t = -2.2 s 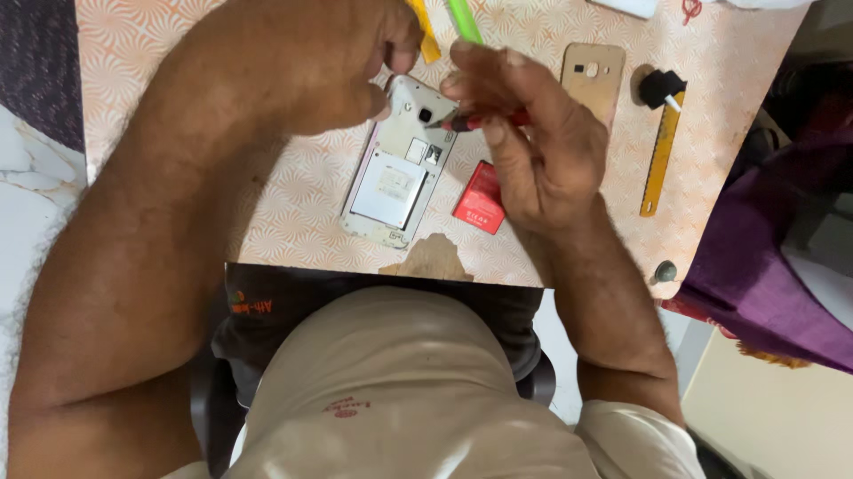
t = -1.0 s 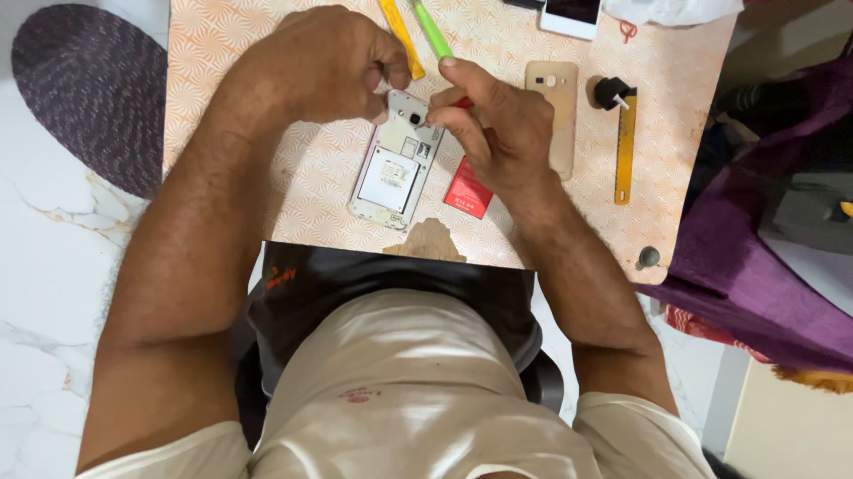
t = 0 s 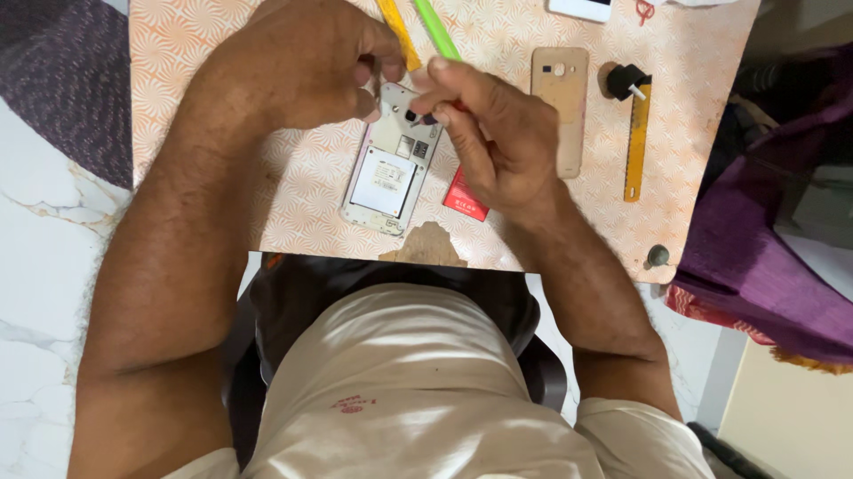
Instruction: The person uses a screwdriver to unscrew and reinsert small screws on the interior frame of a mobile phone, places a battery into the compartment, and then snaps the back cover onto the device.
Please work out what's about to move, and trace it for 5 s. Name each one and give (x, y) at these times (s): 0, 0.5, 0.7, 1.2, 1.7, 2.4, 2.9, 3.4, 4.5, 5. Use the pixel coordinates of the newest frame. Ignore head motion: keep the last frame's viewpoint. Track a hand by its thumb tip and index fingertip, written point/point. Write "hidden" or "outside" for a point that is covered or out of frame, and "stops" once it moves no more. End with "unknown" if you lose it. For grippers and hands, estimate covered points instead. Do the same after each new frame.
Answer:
red precision screwdriver: (449, 108) (457, 103) (459, 100) (449, 106) (451, 102) (443, 109) (459, 110) (470, 97) (613, 151) (605, 147)
left hand: (366, 120)/(386, 75) (370, 120)/(395, 76) (372, 121)/(395, 80) (371, 117)/(396, 71) (371, 123)/(393, 77) (368, 119)/(391, 76) (375, 124)/(396, 78) (378, 116)/(403, 66) (375, 93)/(387, 73) (379, 100)/(393, 54)
right hand: (440, 104)/(439, 61) (431, 99)/(444, 50) (428, 101)/(449, 49) (432, 102)/(433, 52) (436, 101)/(437, 55) (434, 110)/(431, 76) (425, 119)/(451, 79) (451, 106)/(470, 47) (624, 149)/(661, 125) (615, 141)/(651, 118)

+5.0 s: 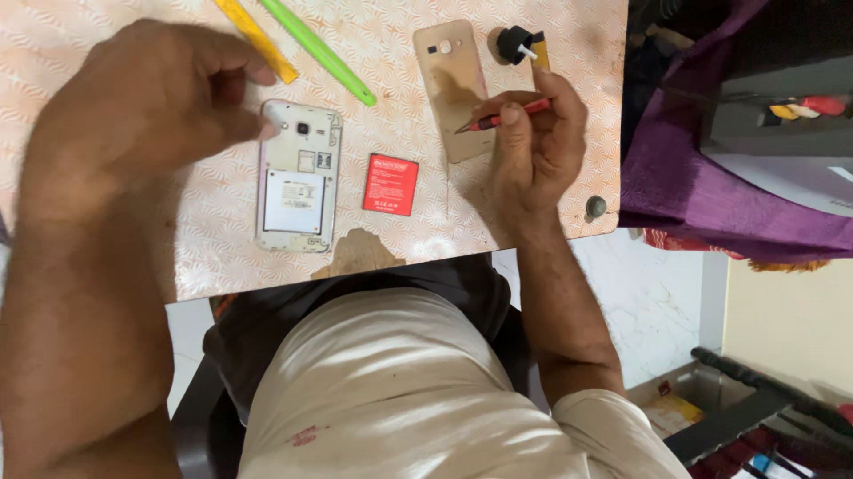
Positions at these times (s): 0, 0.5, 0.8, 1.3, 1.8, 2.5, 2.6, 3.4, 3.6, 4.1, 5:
red precision screwdriver: (503, 118) (438, 98) (523, 92) (520, 110) (504, 115) (498, 91) (473, 78) (410, 83) (404, 87) (408, 91) (398, 115)
left hand: (255, 130)/(256, 77) (316, 140)/(322, 122) (288, 106)/(284, 104) (287, 100)/(283, 99) (287, 98)/(285, 99) (317, 136)/(325, 114) (327, 145)/(337, 116) (326, 148)/(328, 129) (325, 147)/(322, 135) (305, 123)/(305, 121) (311, 116)/(311, 111)
right hand: (511, 110)/(538, 77) (457, 77)/(487, 24) (535, 85)/(579, 43) (525, 104)/(557, 75) (512, 103)/(542, 68) (528, 76)/(563, 27) (504, 54)/(533, 2) (428, 62)/(453, 10) (422, 66)/(447, 10) (427, 72)/(454, 22) (403, 105)/(422, 61)

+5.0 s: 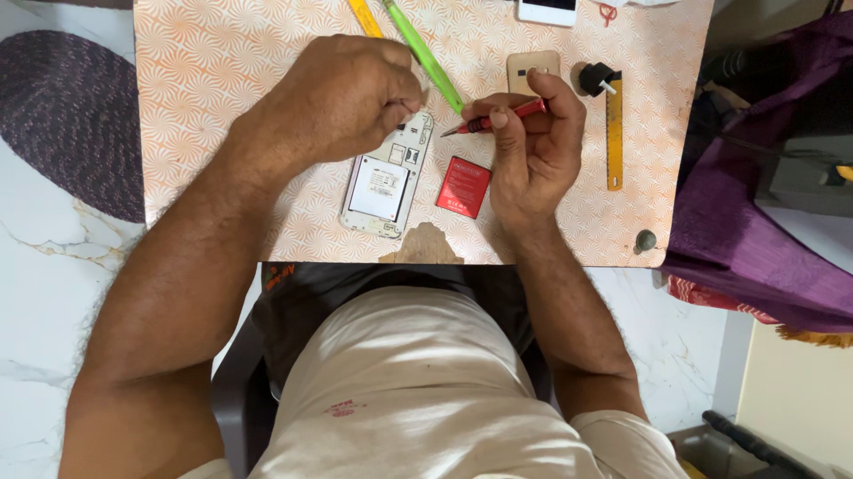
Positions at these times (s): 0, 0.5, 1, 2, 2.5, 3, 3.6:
red precision screwdriver: (496, 120) (500, 102) (495, 106) (490, 107) (492, 107) (487, 107) (483, 110)
left hand: (411, 111)/(413, 107) (427, 122)/(419, 115) (428, 123)/(417, 116) (425, 121)/(413, 116) (422, 118)/(415, 113) (420, 120)/(413, 112) (413, 119)/(411, 110)
right hand: (502, 113)/(531, 76) (517, 93)/(561, 51) (509, 102)/(549, 66) (497, 102)/(541, 67) (506, 103)/(548, 70) (501, 102)/(538, 67) (497, 104)/(534, 69)

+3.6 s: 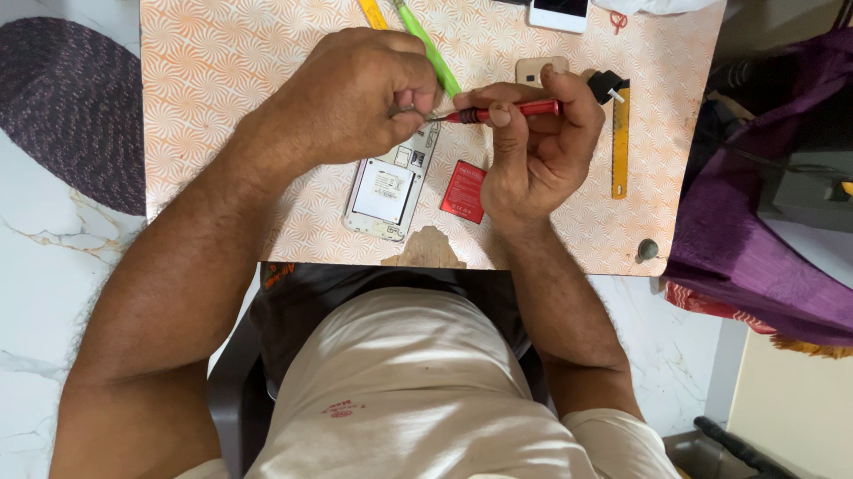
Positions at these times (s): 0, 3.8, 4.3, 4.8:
red precision screwdriver: (494, 113) (427, 209) (423, 208) (420, 204)
right hand: (508, 108)/(547, 74) (441, 211)/(457, 181) (439, 210)/(451, 180) (435, 207)/(449, 174)

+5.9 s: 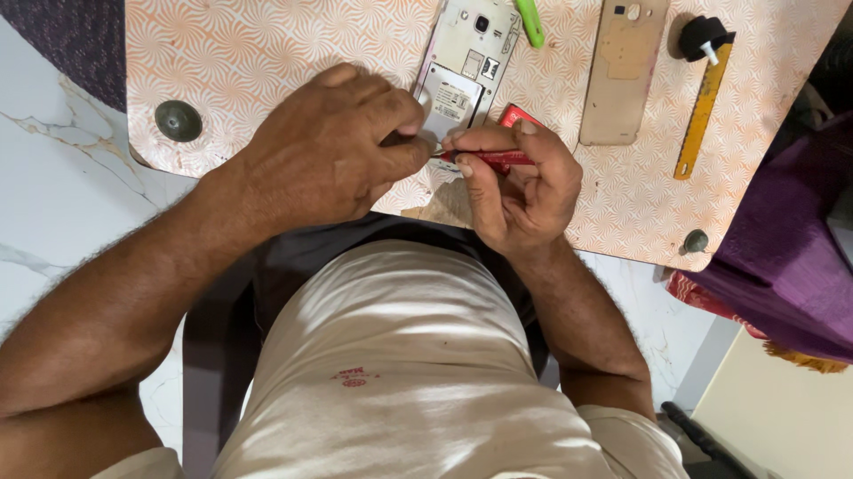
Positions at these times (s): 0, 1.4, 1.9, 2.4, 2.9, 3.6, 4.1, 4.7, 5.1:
red precision screwdriver: (489, 157) (498, 152) (495, 155) (471, 168) (502, 167) (492, 160) stops
left hand: (402, 170)/(418, 157) (414, 159)/(419, 156) (411, 156)/(418, 153) (411, 157)/(419, 150) stops
right hand: (467, 163)/(523, 126) (491, 151)/(551, 116) (487, 156)/(547, 121) (458, 173)/(505, 146) (498, 165)/(545, 139) (490, 157)/(537, 131) stops

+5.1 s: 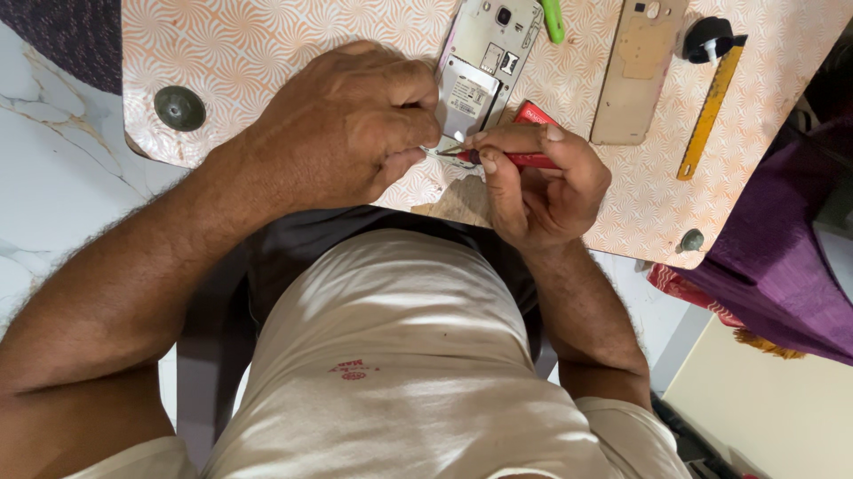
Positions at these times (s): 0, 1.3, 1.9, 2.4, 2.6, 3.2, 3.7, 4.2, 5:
red precision screwdriver: (501, 157) (505, 161) (489, 161) (553, 130) (509, 158) (507, 159) (505, 157) (503, 155) (487, 166)
left hand: (424, 156)/(429, 144) (426, 159)/(429, 146) (419, 152)/(429, 147) (415, 154)/(419, 159) (423, 147)/(428, 145) (421, 149)/(430, 145) (423, 148)/(431, 146) (420, 151)/(429, 146) (425, 167)/(432, 132)
right hand: (497, 150)/(552, 129) (499, 152)/(555, 130) (474, 163)/(528, 131) (537, 132)/(636, 90) (503, 152)/(581, 121) (498, 155)/(569, 125) (498, 152)/(568, 125) (493, 150)/(561, 123) (468, 170)/(500, 136)

